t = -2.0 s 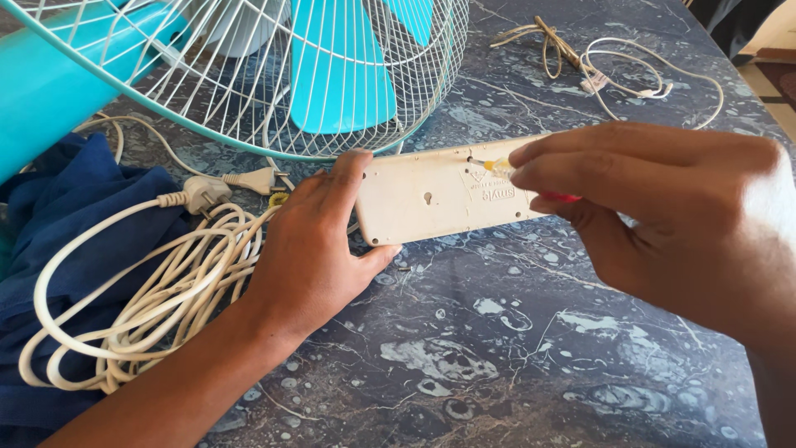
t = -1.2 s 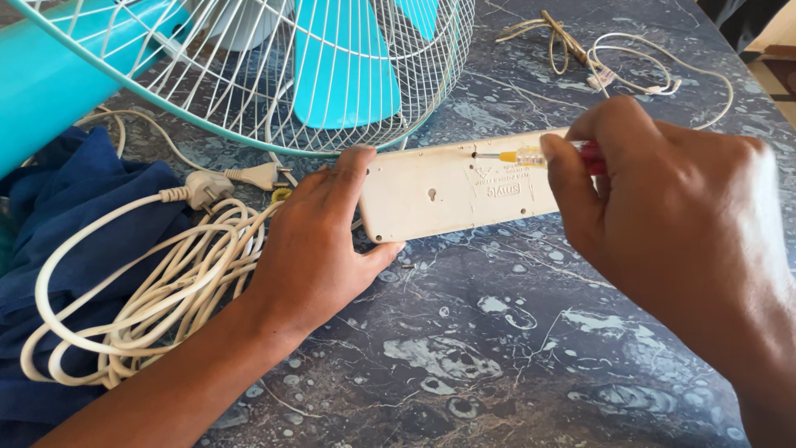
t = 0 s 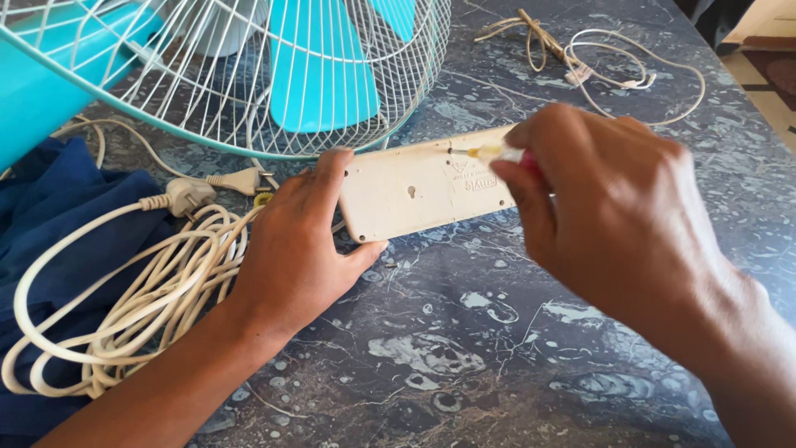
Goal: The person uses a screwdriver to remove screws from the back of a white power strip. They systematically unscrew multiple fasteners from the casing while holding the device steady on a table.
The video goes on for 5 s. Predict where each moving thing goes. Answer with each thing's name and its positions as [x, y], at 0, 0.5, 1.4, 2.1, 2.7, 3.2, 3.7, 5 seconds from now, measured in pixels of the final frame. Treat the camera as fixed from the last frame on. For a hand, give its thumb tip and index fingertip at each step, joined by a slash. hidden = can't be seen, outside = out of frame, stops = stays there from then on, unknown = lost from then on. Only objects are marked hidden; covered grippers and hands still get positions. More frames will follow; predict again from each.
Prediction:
red and yellow screwdriver: [504, 154] [493, 145] [496, 146] [513, 140] [511, 146] [520, 133] [521, 144] [516, 147]
right hand: [509, 161]/[538, 159] [487, 155]/[518, 109] [507, 138]/[540, 118] [525, 125]/[557, 92] [523, 158]/[529, 128] [544, 141]/[535, 126] [526, 153]/[538, 124] [533, 160]/[533, 130]

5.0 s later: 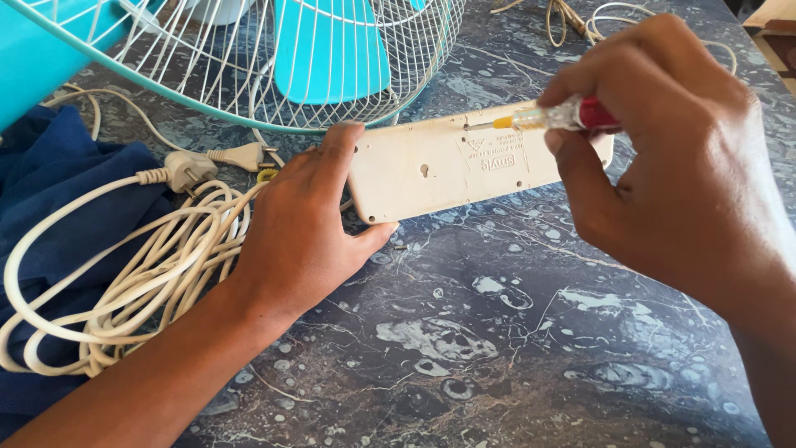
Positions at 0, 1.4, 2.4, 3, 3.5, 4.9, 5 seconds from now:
right hand: [559, 133]/[563, 98] [538, 130]/[569, 94] [563, 102]/[590, 71] [552, 124]/[590, 90] [540, 137]/[560, 98] [581, 112]/[605, 109] [579, 112]/[601, 132]

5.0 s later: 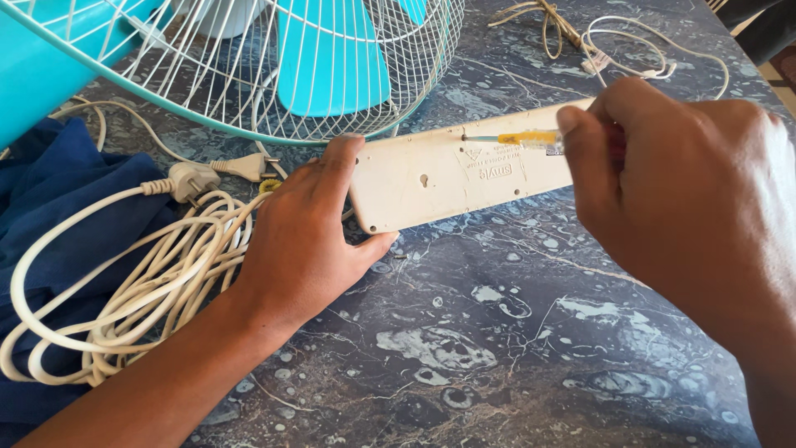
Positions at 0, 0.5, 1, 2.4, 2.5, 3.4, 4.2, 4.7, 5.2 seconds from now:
red and yellow screwdriver: [550, 138] [545, 133] [542, 127] [533, 142] [534, 139] [548, 134] [547, 140] stops
right hand: [579, 124]/[601, 143] [537, 149]/[577, 96] [546, 140]/[561, 110] [548, 163]/[546, 139] [536, 160]/[550, 121] [567, 138]/[584, 99] [567, 141]/[586, 106] [561, 168]/[554, 140] [562, 143]/[581, 122]

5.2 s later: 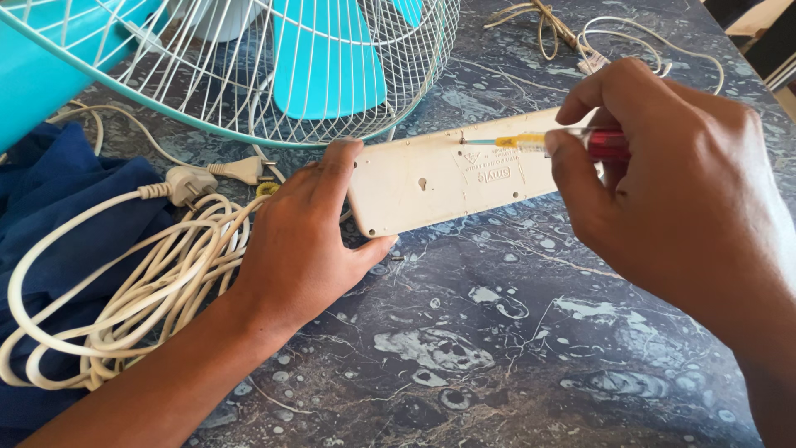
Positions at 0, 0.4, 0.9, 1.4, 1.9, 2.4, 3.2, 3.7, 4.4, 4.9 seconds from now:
right hand: [558, 143]/[577, 121] [548, 157]/[545, 128] [566, 127]/[579, 116] [549, 147]/[555, 121] [553, 142]/[578, 114] [542, 178]/[544, 146] [551, 170]/[560, 146] [571, 143]/[584, 126] [572, 149]/[579, 118] [569, 170]/[558, 135]

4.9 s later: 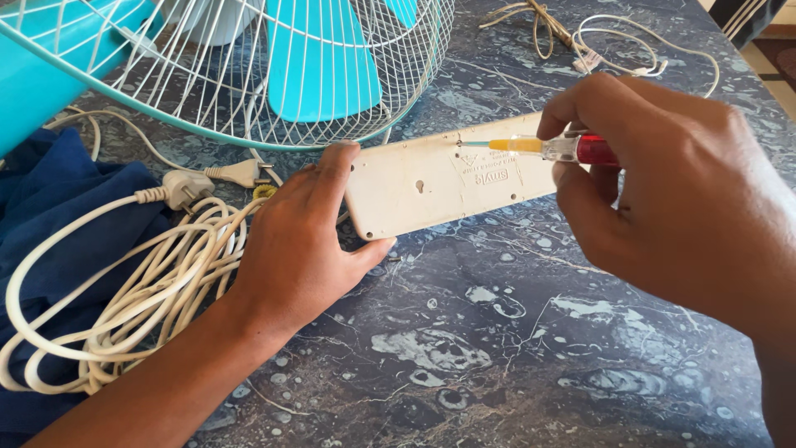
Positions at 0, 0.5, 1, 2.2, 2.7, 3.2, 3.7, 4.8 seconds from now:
white power strip: [469, 175] [478, 176] [466, 174] [475, 208] [473, 192] [474, 202] [508, 222] [477, 174]
red and yellow screwdriver: [547, 148] [595, 99] [534, 88] [487, 164] [499, 138] [488, 162] [524, 177] [648, 68]
left hand: [390, 239]/[352, 145] [390, 240]/[357, 139] [380, 227]/[365, 146] [408, 252]/[366, 150] [407, 245]/[378, 188] [408, 241]/[381, 176] [401, 231]/[413, 156] [392, 243]/[384, 140]
right hand: [564, 168]/[554, 133] [608, 126]/[572, 125] [512, 204]/[518, 123] [514, 273]/[494, 198] [510, 252]/[505, 178] [506, 259]/[496, 194] [537, 252]/[514, 193] [650, 54]/[631, 57]

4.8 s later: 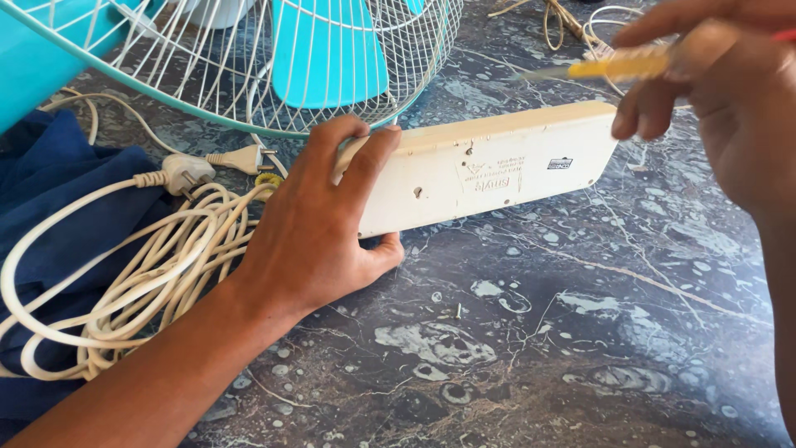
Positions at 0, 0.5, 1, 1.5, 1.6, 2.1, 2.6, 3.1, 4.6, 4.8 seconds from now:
red and yellow screwdriver: [659, 62] [578, 111] [571, 111] [566, 124] [569, 119] [578, 122] [582, 110] [593, 95] [593, 111] [596, 108]
left hand: [395, 236]/[389, 131] [400, 240]/[393, 133] [401, 238]/[397, 138] [399, 235]/[397, 136] [398, 235]/[398, 137] [397, 234]/[397, 137] [398, 236]/[400, 143] [400, 237]/[400, 141] [400, 234]/[384, 126] [400, 233]/[381, 126]
right hand: [663, 49]/[642, 51] [558, 124]/[564, 88] [537, 132]/[574, 83] [525, 141]/[575, 102] [530, 139]/[561, 101] [516, 127]/[532, 119] [514, 116]/[529, 116] [530, 113]/[539, 121] [600, 96]/[591, 94] [611, 73]/[616, 91]

